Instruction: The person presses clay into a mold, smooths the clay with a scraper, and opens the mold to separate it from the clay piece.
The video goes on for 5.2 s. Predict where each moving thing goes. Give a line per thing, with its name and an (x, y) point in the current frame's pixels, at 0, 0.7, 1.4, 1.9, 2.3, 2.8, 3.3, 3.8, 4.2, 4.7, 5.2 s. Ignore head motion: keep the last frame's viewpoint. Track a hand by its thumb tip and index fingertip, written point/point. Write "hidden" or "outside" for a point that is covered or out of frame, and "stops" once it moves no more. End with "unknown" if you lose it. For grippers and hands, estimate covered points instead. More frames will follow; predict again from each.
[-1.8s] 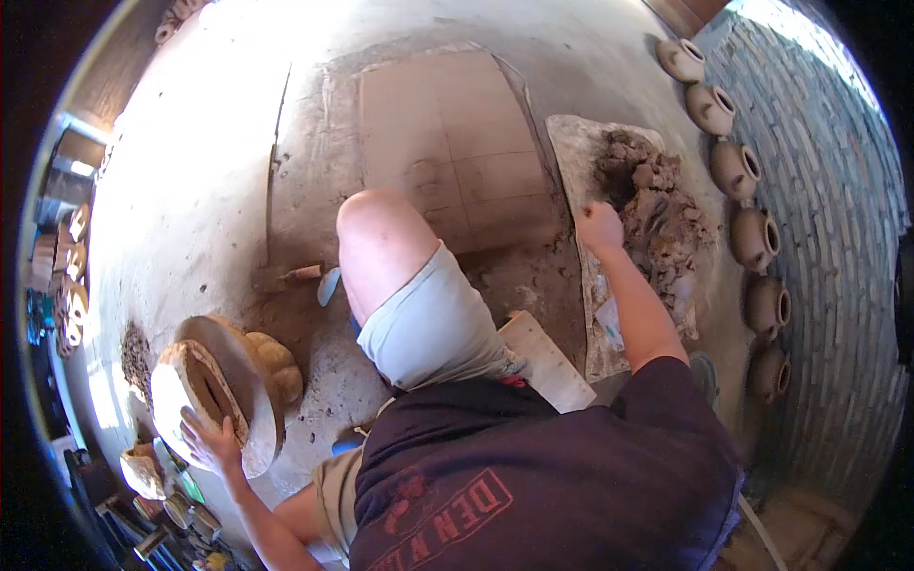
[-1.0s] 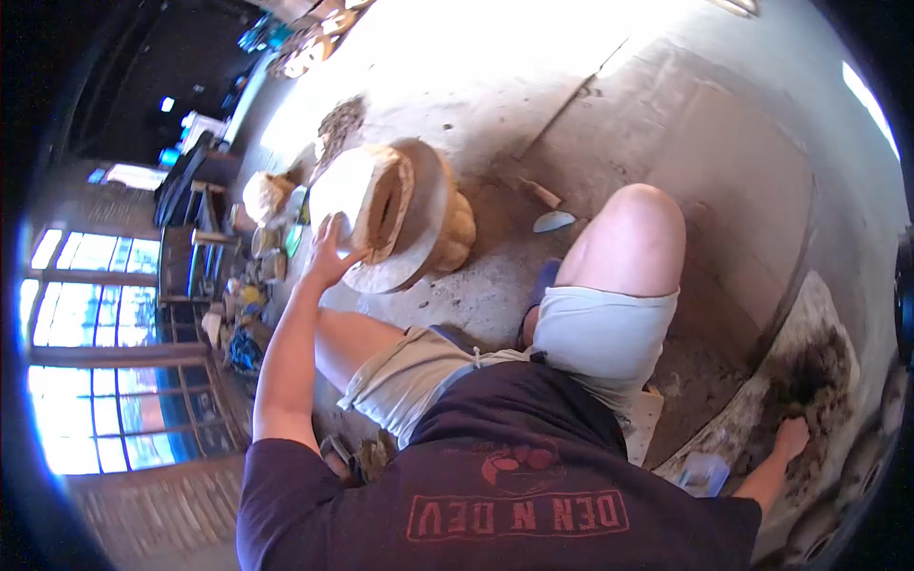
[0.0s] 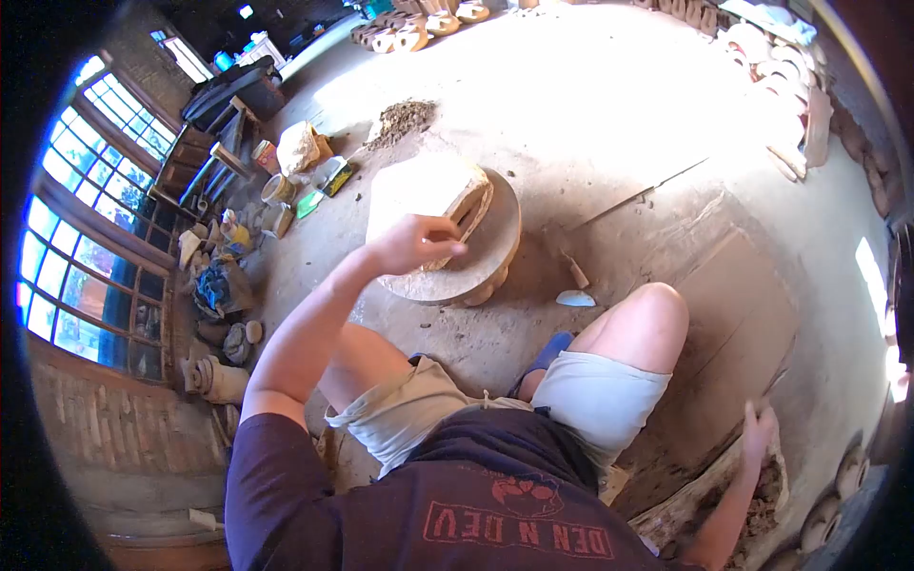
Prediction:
small lump of brown clay: hidden (466, 289) (445, 267) (395, 205) (402, 206) (404, 207) (403, 207) (403, 206) (404, 206) (403, 205) (448, 254)
left hand: (461, 254)/(455, 242) (463, 270)/(474, 301) (441, 252)/(458, 278) (399, 206)/(401, 205) (404, 209)/(404, 206) (404, 208)/(407, 206) (406, 208)/(404, 204) (405, 208)/(404, 204) (405, 207)/(405, 205) (406, 207)/(402, 204) (449, 236)/(456, 262)
right hand: (750, 404)/(754, 408) (454, 297)/(461, 260) (441, 269)/(442, 252) (490, 213)/(494, 208) (483, 202)/(487, 196) (469, 218)/(474, 208) (468, 228)/(470, 216) (473, 231)/(476, 224) (479, 222)/(480, 217) (438, 281)/(442, 275) (447, 258)/(451, 242)

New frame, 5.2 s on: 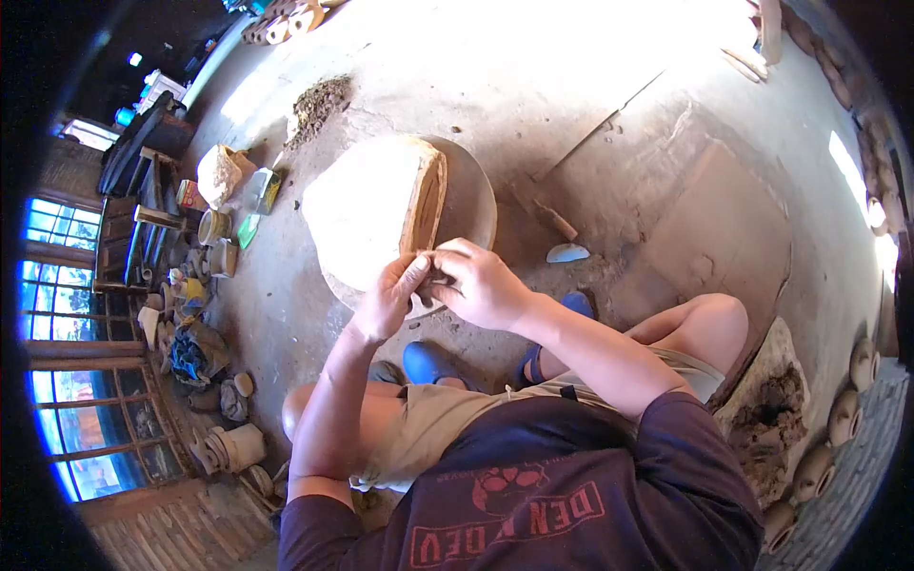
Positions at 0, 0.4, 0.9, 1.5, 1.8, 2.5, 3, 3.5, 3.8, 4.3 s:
small lump of brown clay: (427, 277) (326, 218) (338, 215) (336, 214) (338, 217) (328, 215) (334, 209) (338, 210) (344, 210) (330, 211)
left hand: (422, 254)/(439, 278) (328, 211)/(334, 212) (345, 215)/(347, 215) (342, 213)/(345, 214) (346, 214)/(347, 216) (335, 213)/(334, 213) (344, 207)/(342, 208) (348, 207)/(344, 208) (354, 206)/(350, 209) (340, 206)/(343, 210)
right hand: (429, 285)/(428, 263) (453, 212)/(453, 202) (443, 209)/(435, 186) (456, 187)/(452, 175) (446, 229)/(445, 219) (450, 236)/(447, 251) (453, 230)/(461, 222) (427, 277)/(431, 259) (433, 228)/(439, 210) (434, 284)/(443, 289)

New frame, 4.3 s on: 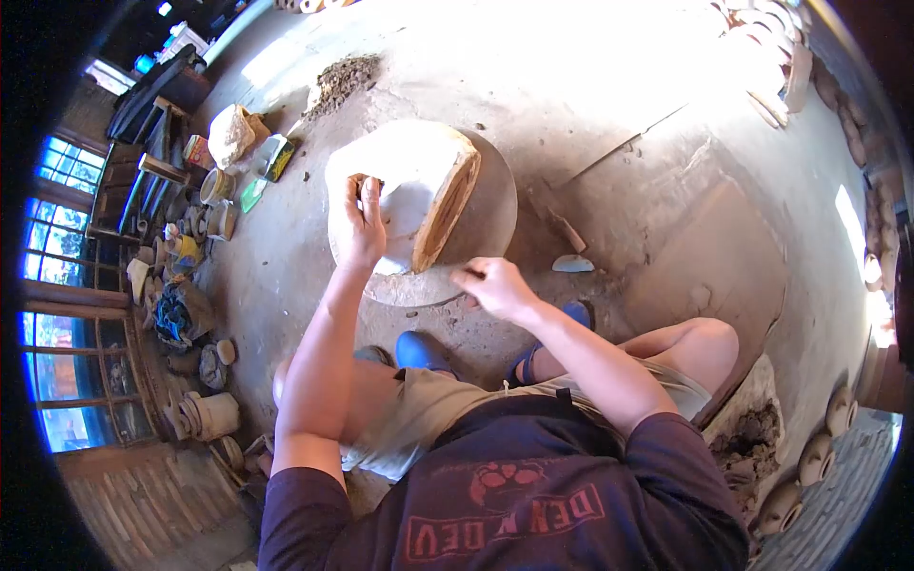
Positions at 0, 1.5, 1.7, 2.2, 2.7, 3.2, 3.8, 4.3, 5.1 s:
right hand: (453, 274)/(459, 281) (464, 254)/(446, 214) (446, 255)/(440, 224) (434, 250)/(432, 221) (434, 252)/(428, 229) (437, 234)/(438, 231) (455, 217)/(459, 221) (453, 214)/(473, 202) (457, 205)/(482, 162)

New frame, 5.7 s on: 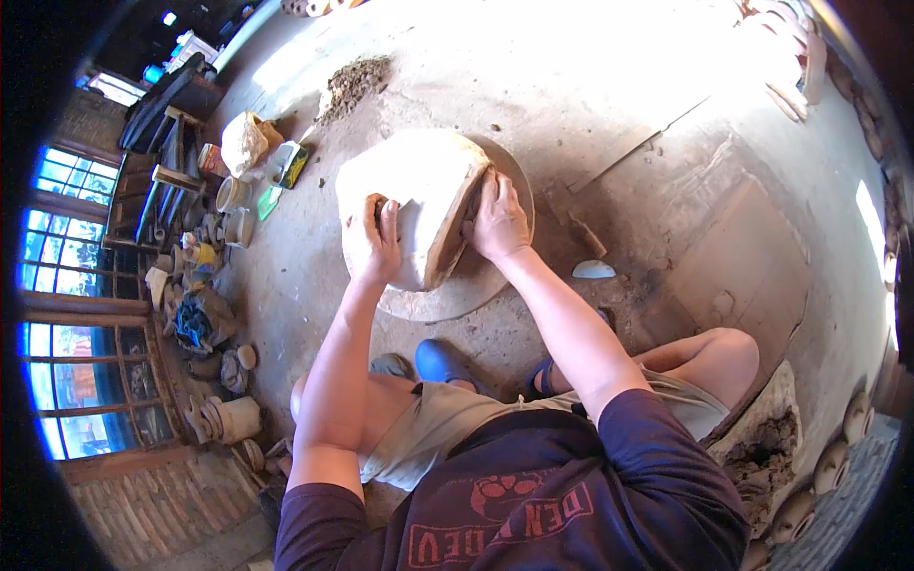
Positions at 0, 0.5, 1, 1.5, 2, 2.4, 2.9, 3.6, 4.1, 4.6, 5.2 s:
small lump of brown clay: (378, 204) (378, 205) (377, 206) (374, 202) (374, 203) (373, 204) (370, 209) (489, 321) (492, 316) (362, 216) (366, 212)
left hand: (393, 204)/(389, 203) (391, 204)/(387, 205) (388, 204)/(384, 206) (388, 202)/(385, 202) (385, 202)/(384, 203) (384, 201)/(381, 202) (385, 198)/(381, 201) (490, 279)/(498, 324) (491, 296)/(500, 310) (373, 214)/(375, 218) (372, 214)/(374, 212)
right hand: (472, 214)/(495, 167) (479, 207)/(491, 169) (473, 213)/(491, 172) (473, 231)/(487, 200) (497, 188)/(507, 184) (469, 251)/(472, 232) (459, 282)/(454, 282) (483, 348)/(495, 311) (496, 321)/(499, 300) (490, 241)/(490, 233) (474, 232)/(476, 219)

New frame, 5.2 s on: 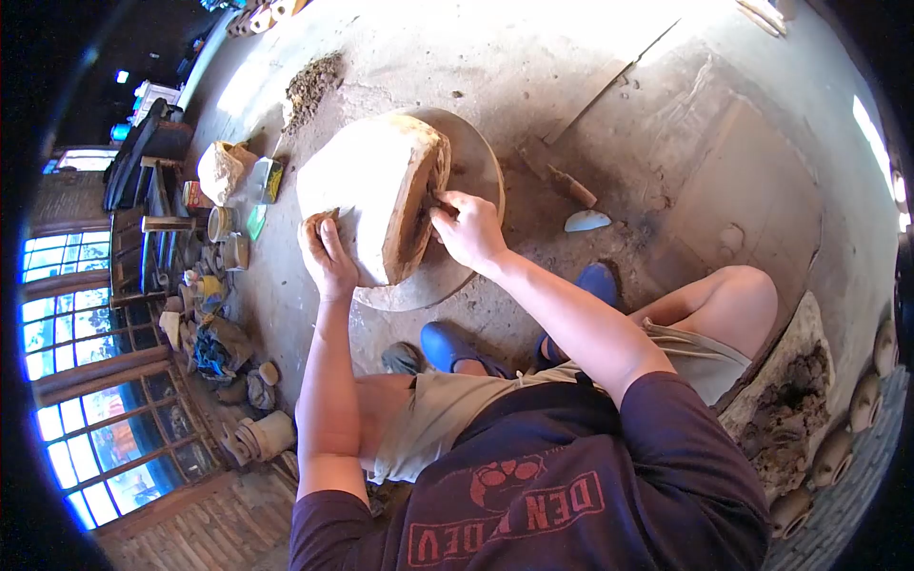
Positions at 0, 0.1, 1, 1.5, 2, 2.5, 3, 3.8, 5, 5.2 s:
right hand: (433, 212)/(434, 198) (430, 215)/(433, 196) (428, 252)/(411, 225) (425, 241)/(419, 198) (427, 259)/(419, 220) (452, 261)/(421, 218) (442, 202)/(450, 197) (410, 235)/(406, 230) (450, 226)/(450, 213) (436, 251)/(439, 244)

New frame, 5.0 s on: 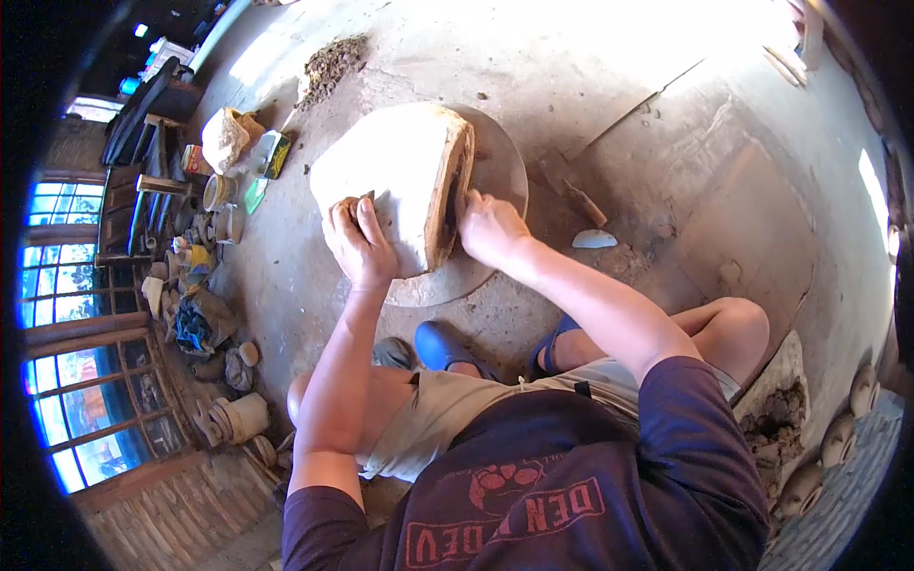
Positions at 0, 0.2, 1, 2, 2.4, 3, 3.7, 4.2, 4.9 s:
right hand: (474, 226)/(475, 212) (457, 249)/(460, 242) (471, 259)/(447, 220) (467, 204)/(474, 209) (472, 182)/(478, 191) (496, 207)/(477, 187) (479, 229)/(473, 214) (455, 247)/(465, 241) (473, 187)/(472, 201)

